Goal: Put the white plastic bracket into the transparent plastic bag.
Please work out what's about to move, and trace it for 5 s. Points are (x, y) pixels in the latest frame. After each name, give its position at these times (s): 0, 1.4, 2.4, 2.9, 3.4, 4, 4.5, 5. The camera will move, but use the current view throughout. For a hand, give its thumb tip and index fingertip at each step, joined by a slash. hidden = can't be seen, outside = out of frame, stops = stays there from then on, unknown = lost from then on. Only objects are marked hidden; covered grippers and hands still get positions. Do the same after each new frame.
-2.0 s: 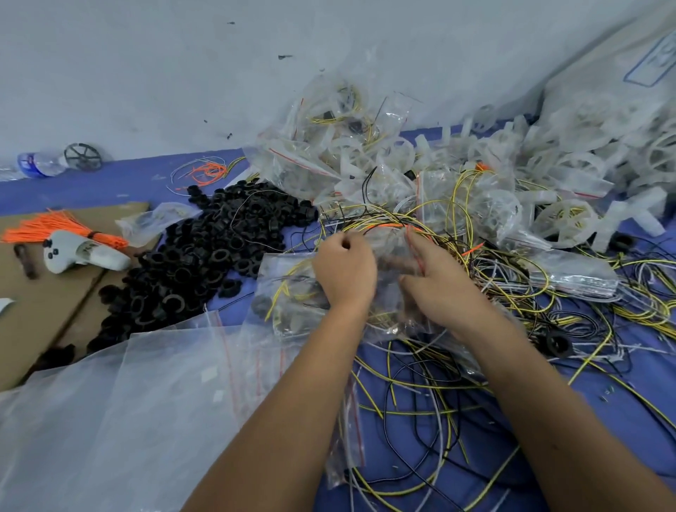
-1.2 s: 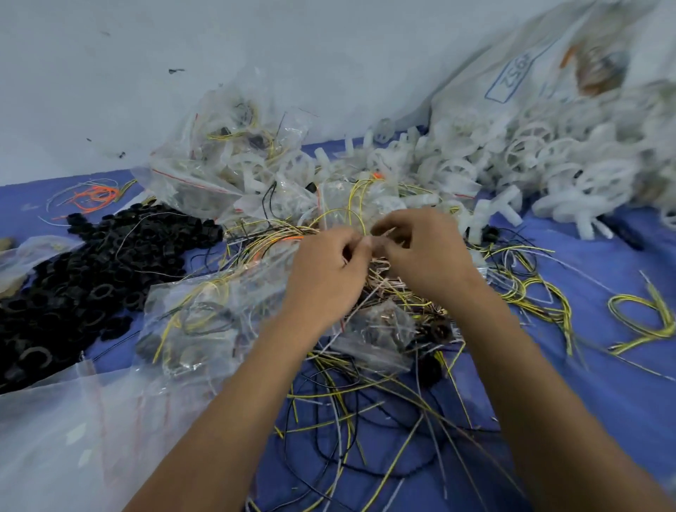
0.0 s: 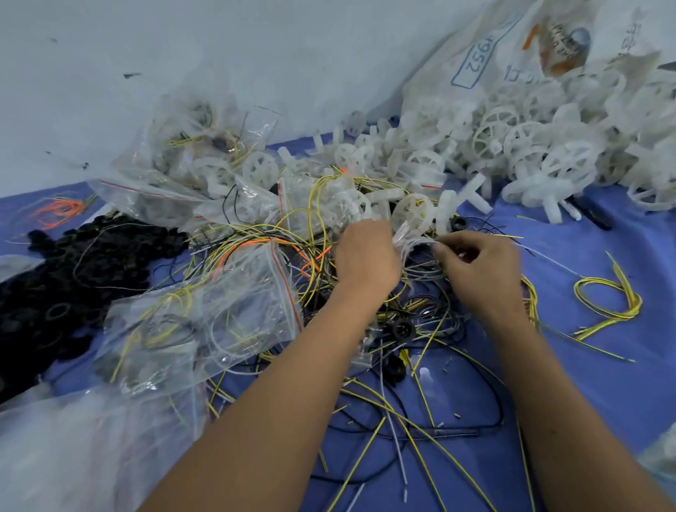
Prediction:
clear zip bag with red seal: (206, 317) (213, 318) (223, 311) (199, 312) (215, 305) (191, 315) (198, 323) (193, 323)
coiled white cable: (417, 257) (311, 262) (231, 309) (208, 317) (211, 314) (166, 331) (173, 344) (179, 356)
left hand: (380, 241)/(387, 244) (256, 279)/(248, 276) (215, 253)/(206, 272) (213, 229)/(208, 252) (172, 243)/(185, 262) (143, 269)/(151, 273) (130, 274)/(134, 280) (162, 234)/(159, 272)
right hand: (438, 243)/(436, 241) (319, 240)/(319, 239) (243, 268)/(229, 269) (223, 248)/(220, 266) (218, 299)/(211, 290) (176, 315)/(168, 306) unknown

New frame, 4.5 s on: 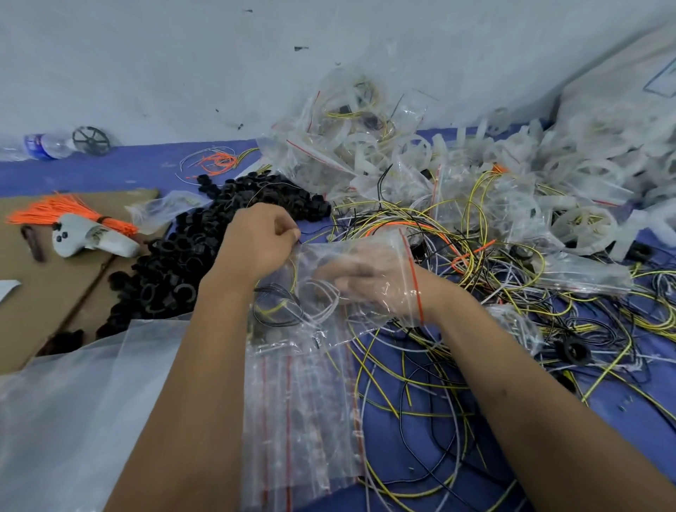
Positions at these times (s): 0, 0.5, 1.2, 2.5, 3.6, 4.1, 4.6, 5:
clear zip bag with red seal: (333, 287) (343, 286) (317, 295) (323, 295) (319, 295) (303, 292) (315, 296) (333, 300)
white plastic wheel bracket: (584, 229) (584, 229) (584, 229) (591, 223) (455, 247) (446, 246) (436, 248) (429, 252)
left hand: (294, 229)/(296, 235) (339, 198)/(336, 231) (385, 225)/(383, 254) (424, 264)/(411, 270) (402, 250)/(407, 238) (375, 241)/(372, 241) (382, 248)/(372, 250) (395, 274)/(388, 274)

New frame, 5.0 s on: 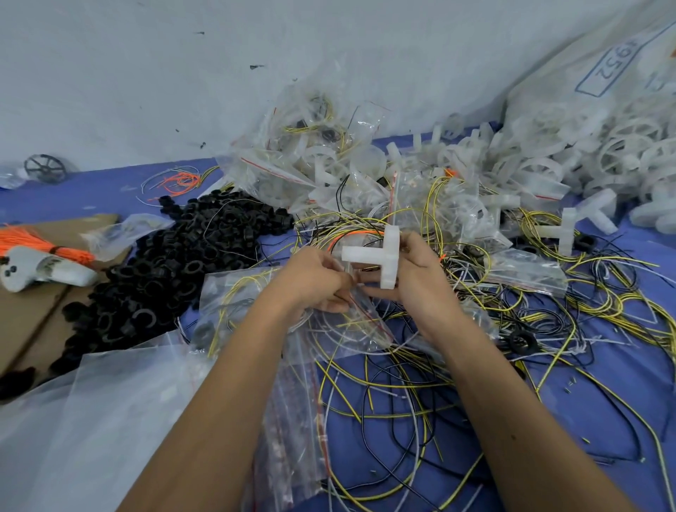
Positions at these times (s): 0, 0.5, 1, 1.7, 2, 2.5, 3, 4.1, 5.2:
clear zip bag with red seal: (296, 311) (302, 305) (305, 310) (298, 310) (282, 304) (297, 302) (301, 305) (304, 307) (291, 304)
white plastic wheel bracket: (383, 257) (375, 264) (362, 262) (266, 297) (272, 301) (289, 303) (286, 302) (293, 301) (285, 298)
white plastic wheel bracket: (564, 231) (564, 231) (564, 231) (564, 231) (564, 231) (564, 231) (564, 231) (552, 214) (390, 243)
left hand: (356, 281)/(349, 281) (329, 260)/(327, 271) (358, 249)/(343, 268) (372, 247)/(360, 266) (361, 235)/(354, 254) (372, 241)/(367, 266) (389, 247)/(381, 271) (414, 251)/(411, 240) (350, 250)/(358, 269)
right hand: (388, 249)/(380, 246) (380, 247)/(374, 250) (371, 254)/(375, 258) (339, 298)/(341, 303) (373, 228)/(310, 263) (388, 228)/(367, 263) (413, 230)/(402, 235) (541, 218)/(542, 201) (410, 242)/(415, 228)

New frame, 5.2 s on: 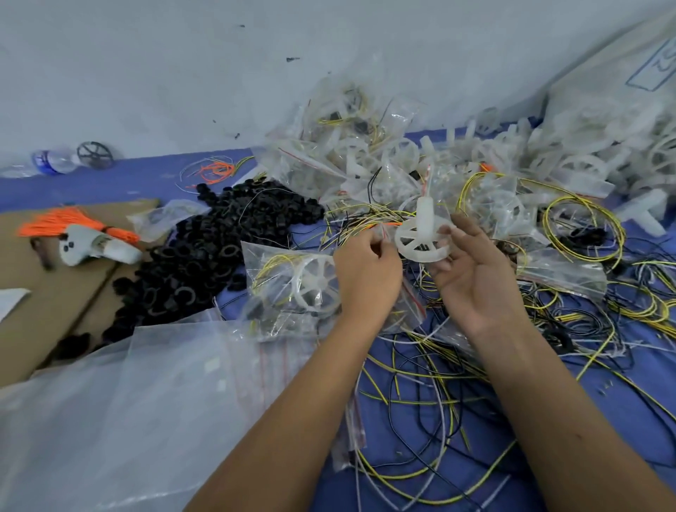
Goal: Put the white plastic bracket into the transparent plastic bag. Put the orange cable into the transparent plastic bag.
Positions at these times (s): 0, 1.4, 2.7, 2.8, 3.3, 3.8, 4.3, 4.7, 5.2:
clear zip bag with red seal: (322, 290) (318, 287) (336, 277) (338, 279) (335, 276) (338, 280) (347, 282) (350, 294) (338, 286)
white plastic wheel bracket: (318, 283) (329, 280) (336, 274) (341, 277) (335, 280) (336, 283) stops
white plastic wheel bracket: (424, 234) hidden (380, 265) (382, 264) (379, 246) (389, 245) (390, 240) (412, 254) (421, 233)
left hand: (382, 240)/(389, 260) (414, 224)/(408, 241) (293, 267)/(282, 265) (294, 262)/(288, 262) (275, 316)/(300, 254) (278, 309)/(297, 248) (392, 197)/(349, 224) (367, 222)/(362, 229) (367, 231)/(374, 231)
right hand: (444, 235)/(450, 221) (396, 266)/(387, 252) (405, 259)/(409, 255) (405, 260)/(410, 256) (406, 261)/(406, 252) (405, 258)/(393, 247) (396, 266)/(387, 256) (411, 252)/(400, 242) (430, 224)/(383, 230)

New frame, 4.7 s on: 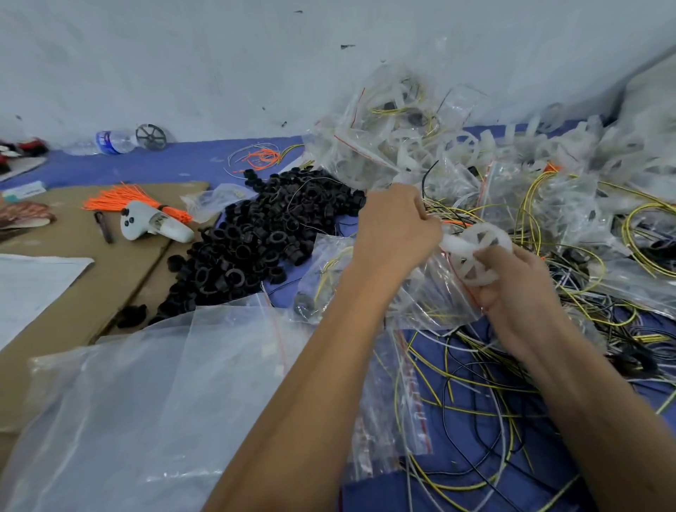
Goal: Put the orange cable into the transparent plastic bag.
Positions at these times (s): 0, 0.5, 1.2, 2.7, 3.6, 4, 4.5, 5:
clear zip bag with red seal: (401, 290) (390, 281) (404, 287) (400, 224) (413, 282) (394, 284) (392, 288) (399, 306)
white plastic wheel bracket: (392, 281) (394, 279) (402, 286) (382, 238) (393, 294) (377, 292) (375, 308) (389, 315)
white plastic wheel bracket: (478, 253) (493, 231) (477, 254) (429, 215) (413, 258) (391, 256) (393, 262) (415, 274)
left hand: (426, 217)/(420, 224) (426, 226)/(434, 226) (454, 236)/(457, 227) (397, 135)/(388, 129) (418, 230)/(410, 240) (381, 245)/(378, 251) (387, 249)/(388, 243) (400, 263)/(408, 263)
right hand: (472, 251)/(460, 240) (500, 222)/(445, 226) (467, 243)/(462, 242) (423, 255)/(426, 224) (462, 230)/(435, 240) (427, 262)/(437, 256) (438, 263)/(444, 254) (494, 216)/(449, 237)

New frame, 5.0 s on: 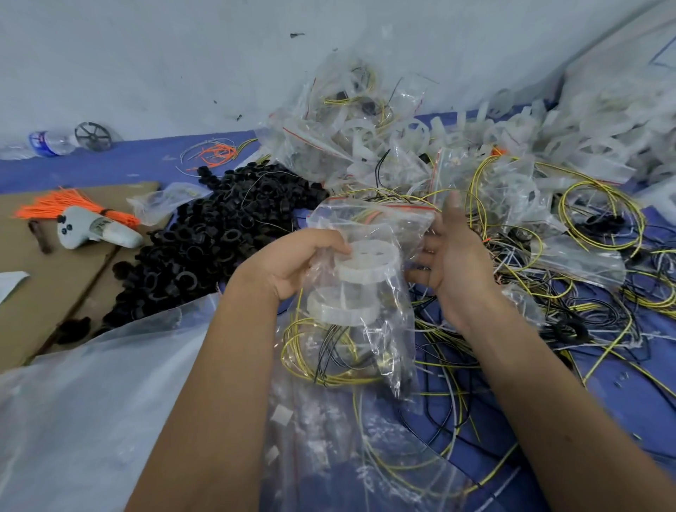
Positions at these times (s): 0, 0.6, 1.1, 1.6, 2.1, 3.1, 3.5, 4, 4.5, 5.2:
clear zip bag with red seal: (354, 296) (352, 308) (354, 319) (356, 316) (353, 321) stops
white plastic wheel bracket: (344, 306) (339, 322) (339, 315) stops
white plastic wheel bracket: (368, 263) (366, 283) (361, 281) (353, 279) (358, 279) (360, 278) (356, 277) stops
left hand: (353, 253)/(359, 253) (327, 205)/(340, 228) (320, 250)/(319, 232) (317, 228)/(302, 211) (390, 236)/(385, 230) (386, 238)/(385, 236) (388, 237)/(383, 237) (375, 240)/(371, 239) (360, 242)/(355, 242) (383, 244)/(375, 244)
right hand: (438, 201)/(399, 224) (420, 224)/(412, 244) (414, 218)/(405, 235) (414, 225)/(410, 228) (401, 229)/(390, 233) (396, 231)/(392, 231) (397, 231)/(390, 231) (395, 232)/(389, 230) (399, 233)/(393, 232) (391, 240)/(388, 236)

